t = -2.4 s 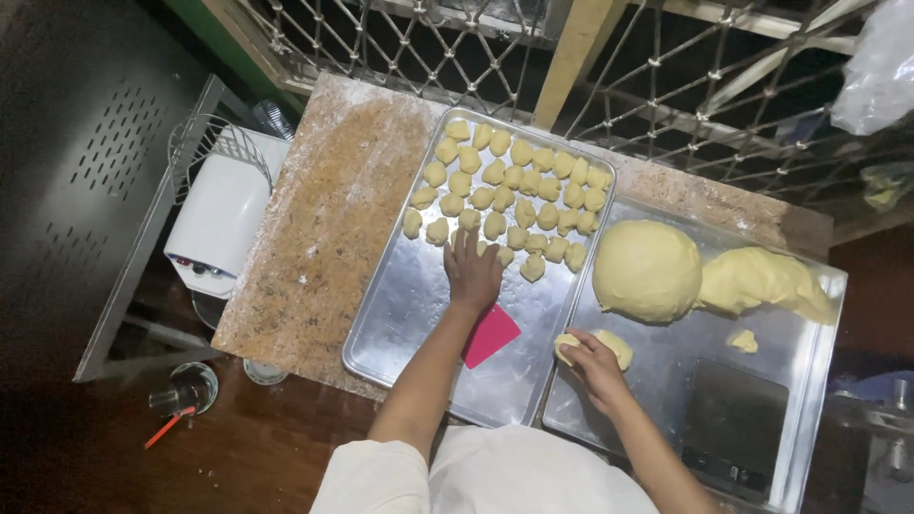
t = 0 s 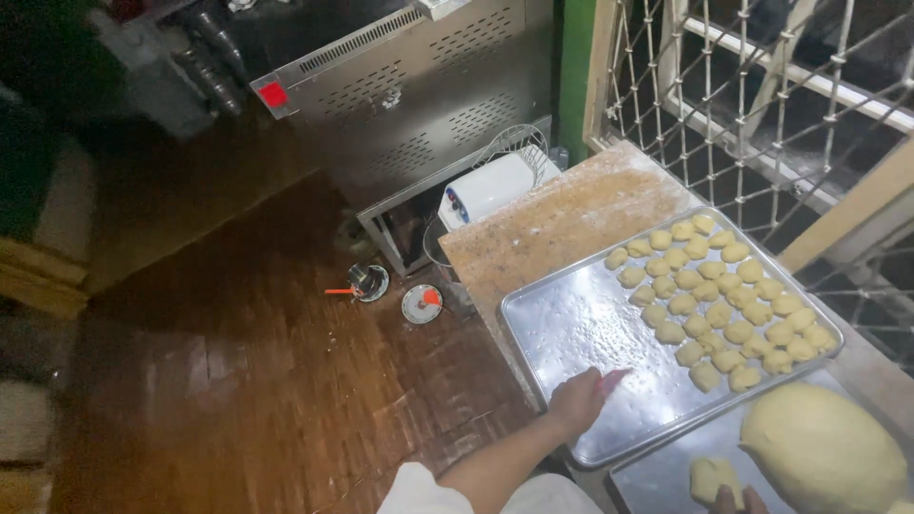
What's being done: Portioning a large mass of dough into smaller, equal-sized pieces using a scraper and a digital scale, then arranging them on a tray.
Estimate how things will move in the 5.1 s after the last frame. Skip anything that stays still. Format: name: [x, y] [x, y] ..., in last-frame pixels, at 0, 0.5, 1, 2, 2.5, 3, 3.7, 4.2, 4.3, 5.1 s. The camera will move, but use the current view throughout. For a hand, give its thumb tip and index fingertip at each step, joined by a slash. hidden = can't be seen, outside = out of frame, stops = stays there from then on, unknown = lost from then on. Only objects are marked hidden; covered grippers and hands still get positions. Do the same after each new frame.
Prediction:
pink plastic dough scraper: [611, 381] [682, 460] [731, 492] outside outside outside [692, 504] outside outside outside
left hand: [600, 391]/[597, 394] [690, 481]/[690, 470] [728, 506]/[737, 493] outside outside outside outside/[724, 510] outside outside outside

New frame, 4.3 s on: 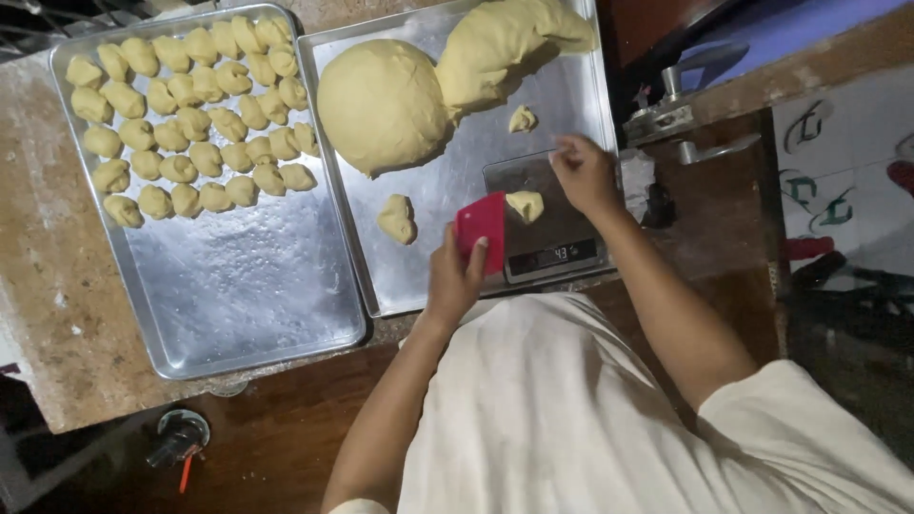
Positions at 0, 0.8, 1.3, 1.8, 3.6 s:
pink plastic dough scraper: [481, 233] [530, 213] [429, 298] [425, 246] [418, 324]
left hand: [487, 241]/[476, 229] [532, 229]/[524, 208] [432, 305]/[421, 295] [427, 255]/[414, 240] [411, 341]/[395, 302]
right hand: [549, 162]/[552, 143] [569, 204]/[562, 202] [527, 115]/[536, 110] [523, 195]/[516, 179] [524, 222]/[521, 193]

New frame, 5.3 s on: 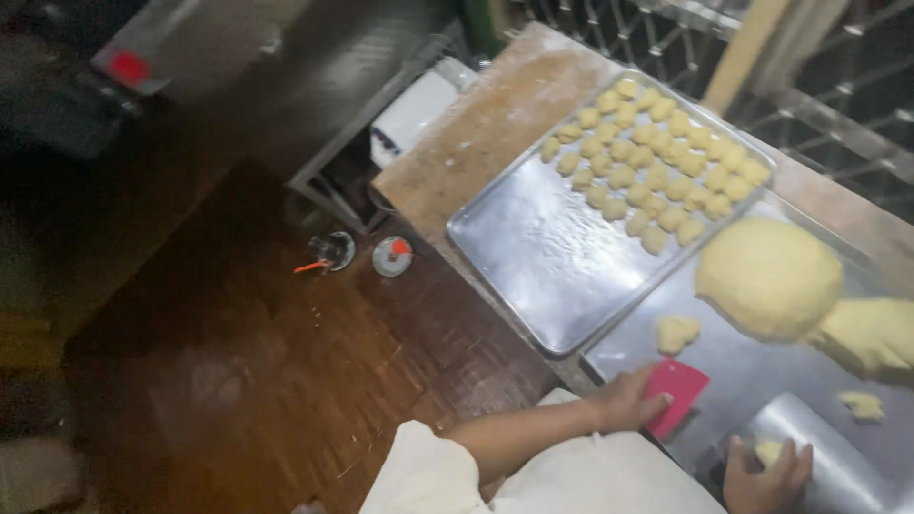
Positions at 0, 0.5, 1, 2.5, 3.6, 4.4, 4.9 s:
pink plastic dough scraper: [671, 395] [623, 376] [572, 311] [542, 232] stops
small yellow dough portion: [768, 453] hidden hidden [685, 346] [673, 342] [672, 338] [671, 281]
left hand: [669, 398]/[668, 365] [625, 381]/[620, 362] [577, 320]/[577, 307] [561, 156]/[551, 154] [614, 204]/[599, 201] [637, 216]/[624, 213] [645, 224]/[632, 225]

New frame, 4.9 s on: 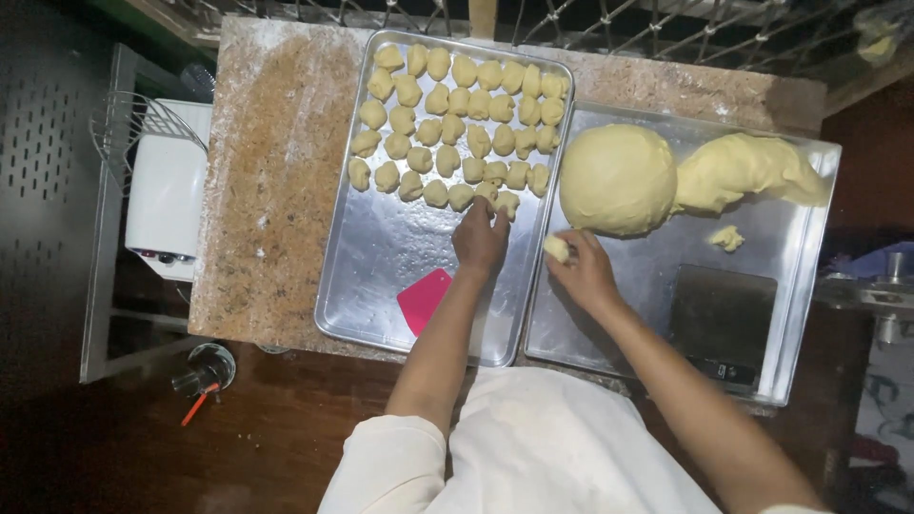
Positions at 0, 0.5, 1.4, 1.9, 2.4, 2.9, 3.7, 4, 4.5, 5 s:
pink plastic dough scraper: [424, 301] [424, 301] [439, 323] [445, 362] [563, 346] [650, 320] [670, 317] [668, 316] [679, 342] [787, 339]
yellow dough chunk: [575, 280] [575, 280] [576, 286] [587, 303] [592, 299] hidden hidden hidden [598, 294] [598, 294]
small yellow dough portion: [557, 248] [547, 233] [532, 208] stops
small yellow dough portion: hidden hidden hidden hidden hidden hidden [777, 326] [769, 320] [744, 311] [718, 308]
left hand: [503, 211]/[491, 217] [489, 223]/[474, 222] [447, 326]/[416, 293] [450, 357]/[430, 324] [547, 320]/[532, 304] [627, 316]/[623, 302] [623, 317]/[623, 300] [623, 320]/[622, 301] [638, 332]/[629, 323] [733, 327]/[724, 315]
right hand: [546, 259]/[556, 234] [518, 241]/[519, 205] [590, 292]/[573, 262] [577, 308]/[590, 300] [596, 293]/[598, 290] [607, 307]/[605, 302] [827, 320]/[848, 303] [781, 338]/[788, 316] [762, 338]/[771, 312] [795, 326]/[802, 310]

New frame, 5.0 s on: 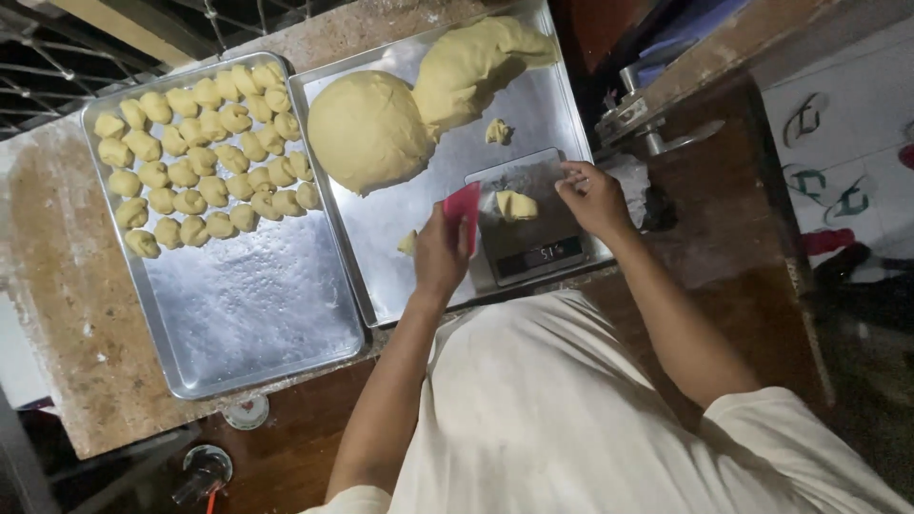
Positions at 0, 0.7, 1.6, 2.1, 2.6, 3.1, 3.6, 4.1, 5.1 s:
pink plastic dough scraper: [461, 216] [542, 196] [382, 269] [515, 210] [508, 204] [397, 280] [414, 256] [425, 296] [404, 321]
small yellow dough portion: [516, 206] [516, 206] [516, 206] [516, 206] [516, 206] [516, 206] [509, 214] [512, 225] [492, 215]
left hand: [467, 221]/[458, 214] [532, 213]/[531, 197] [374, 267]/[366, 261] [510, 224]/[506, 211] [499, 211]/[500, 202] [388, 275]/[385, 272] [409, 254]/[408, 250] [414, 291]/[413, 277] [397, 317]/[395, 309]
right hand: [558, 188]/[559, 170] [551, 223]/[548, 214] [481, 126]/[502, 110] [535, 211]/[531, 206] [541, 202]/[540, 201] [482, 136]/[487, 136] [501, 224]/[500, 208] [521, 238]/[507, 216] [498, 203]/[492, 188]

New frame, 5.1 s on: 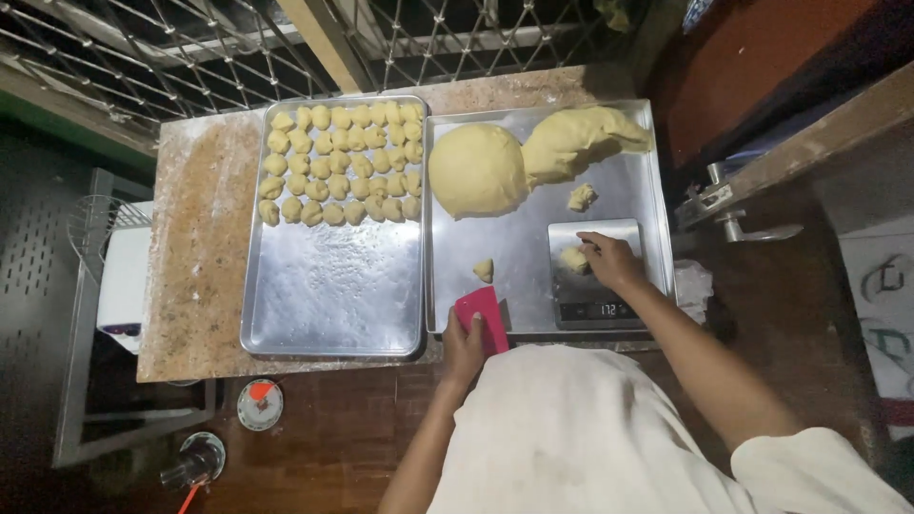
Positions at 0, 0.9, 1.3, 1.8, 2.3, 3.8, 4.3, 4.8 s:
pink plastic dough scraper: [481, 320] [494, 309] [493, 306] [486, 306] [369, 312] [284, 290] [284, 291] [290, 295]
small yellow dough portion: [574, 258] [582, 261] [592, 249] [581, 259] [586, 257] [247, 222] stops
left hand: [478, 313]/[475, 309] [491, 301]/[489, 298] [490, 299]/[488, 295] [481, 297]/[480, 293] [359, 306]/[360, 300] [274, 284]/[279, 288] [276, 285]/[272, 285] [282, 287]/[279, 287]
right hand: [583, 247]/[580, 236] [580, 259]/[576, 253] [596, 238]/[592, 228] [574, 271]/[585, 249] [578, 262]/[615, 260] [260, 226]/[262, 223] [257, 231]/[265, 226] [241, 237]/[264, 231]

